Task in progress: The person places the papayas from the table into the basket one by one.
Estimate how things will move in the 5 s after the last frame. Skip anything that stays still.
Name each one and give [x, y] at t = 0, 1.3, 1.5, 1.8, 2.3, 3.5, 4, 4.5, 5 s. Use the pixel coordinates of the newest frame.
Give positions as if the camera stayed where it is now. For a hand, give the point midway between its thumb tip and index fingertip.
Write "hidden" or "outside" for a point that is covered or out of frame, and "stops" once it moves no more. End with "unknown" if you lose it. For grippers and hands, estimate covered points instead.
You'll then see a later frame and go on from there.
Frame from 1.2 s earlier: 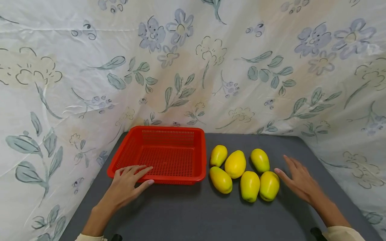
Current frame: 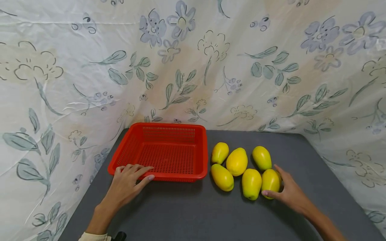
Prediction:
yellow-green papaya: [271, 183] [275, 179] [275, 178] [273, 176] [267, 169] [239, 160] [229, 159] [220, 158] [211, 157]
right hand: [271, 177] [276, 178] [276, 176] [274, 174] [267, 167] [240, 159] [230, 159] [220, 158] [212, 157]

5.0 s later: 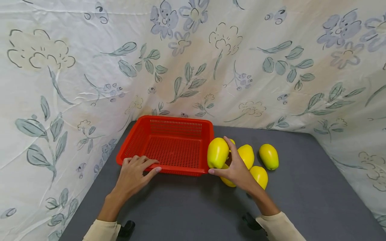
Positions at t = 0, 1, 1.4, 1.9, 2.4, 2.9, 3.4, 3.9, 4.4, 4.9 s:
yellow-green papaya: [218, 153] [155, 158] stops
right hand: [218, 153] [220, 151] [225, 153] [235, 157] [247, 159] [258, 160] [264, 165] [262, 172] [256, 177] [255, 180]

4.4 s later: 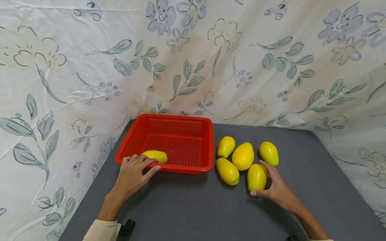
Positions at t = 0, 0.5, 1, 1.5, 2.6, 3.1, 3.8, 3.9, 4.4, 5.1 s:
yellow-green papaya: [257, 179] [256, 179] [256, 178] [259, 175] [252, 164] [245, 160] [235, 155] [234, 155] [225, 154] [212, 153]
right hand: [256, 175] [255, 178] [256, 177] [259, 172] [254, 162] [248, 158] [237, 154] [235, 154] [227, 153] [215, 152]

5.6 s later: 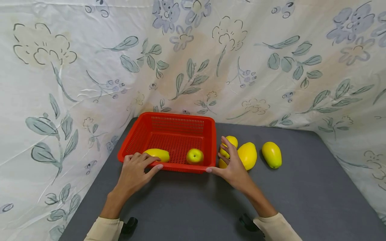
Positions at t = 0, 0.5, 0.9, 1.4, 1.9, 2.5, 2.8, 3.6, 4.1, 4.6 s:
right hand: [216, 152] [222, 157] [226, 160] [231, 161] [232, 163] [235, 165] [235, 167] stops

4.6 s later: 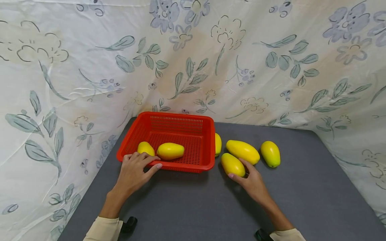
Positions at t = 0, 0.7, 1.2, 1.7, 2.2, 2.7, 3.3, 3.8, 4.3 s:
yellow papaya with orange tinge: [233, 165] [235, 162] [237, 157] [236, 155] [234, 153] [227, 150] [217, 149] [211, 148] [185, 156]
right hand: [236, 166] [238, 162] [241, 157] [241, 155] [239, 153] [232, 151] [221, 149] [215, 149] [217, 150]

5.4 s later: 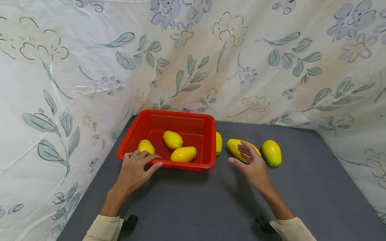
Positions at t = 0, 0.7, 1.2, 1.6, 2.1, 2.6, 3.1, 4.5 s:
right hand: [237, 150] [243, 148] [249, 146] [253, 145] [254, 146] [251, 148] [249, 150] [251, 155]

